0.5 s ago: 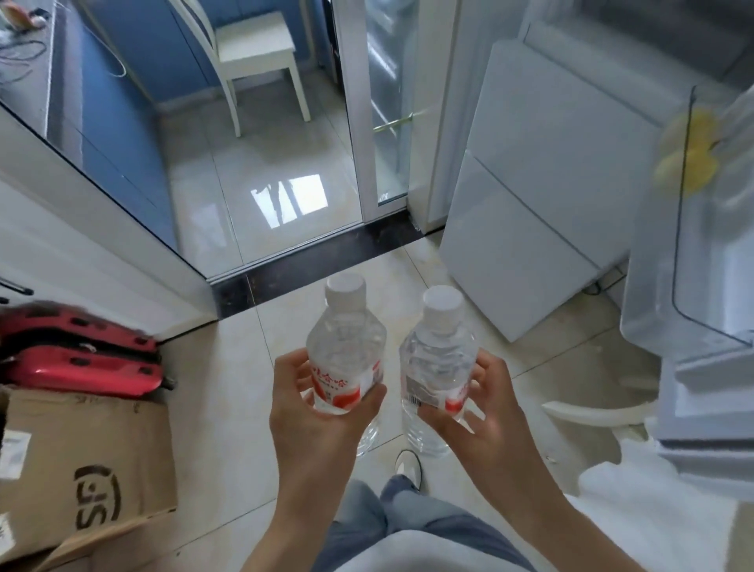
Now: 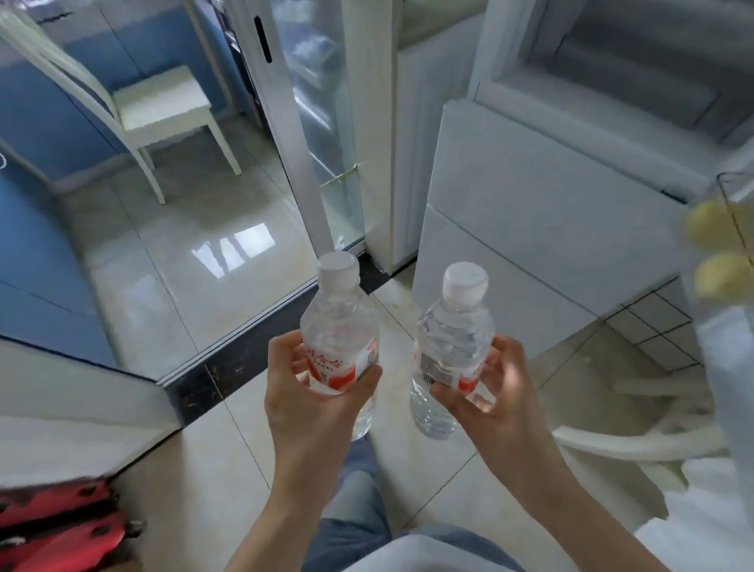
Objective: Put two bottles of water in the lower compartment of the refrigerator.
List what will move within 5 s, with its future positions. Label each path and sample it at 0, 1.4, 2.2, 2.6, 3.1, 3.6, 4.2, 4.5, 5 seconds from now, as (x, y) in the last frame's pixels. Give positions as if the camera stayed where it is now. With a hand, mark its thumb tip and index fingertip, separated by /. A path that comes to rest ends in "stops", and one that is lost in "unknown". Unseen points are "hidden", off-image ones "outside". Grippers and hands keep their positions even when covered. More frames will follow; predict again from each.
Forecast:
clear water bottle with red label: (341, 348) outside outside outside outside outside outside outside outside
clear water bottle with red label: (451, 351) outside outside outside outside outside outside outside outside
left hand: (385, 374)/(325, 338) outside outside outside outside outside outside outside outside
right hand: (428, 393)/(466, 340) outside outside outside outside outside outside outside outside

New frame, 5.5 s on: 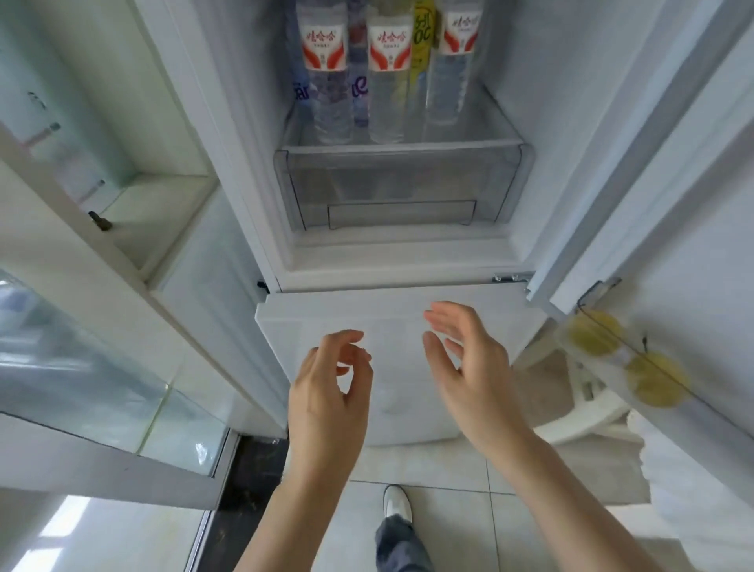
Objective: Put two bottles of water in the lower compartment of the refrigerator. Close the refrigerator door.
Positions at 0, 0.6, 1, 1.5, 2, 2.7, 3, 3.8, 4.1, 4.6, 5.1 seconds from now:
white refrigerator door: (689, 248) (689, 248) (689, 248) (689, 248) (735, 169) (743, 188) (734, 201) (519, 148) (493, 125) (418, 115) (430, 107)
left hand: (359, 356)/(364, 335) outside outside outside outside outside unknown
right hand: (426, 336)/(429, 310) outside outside outside unknown

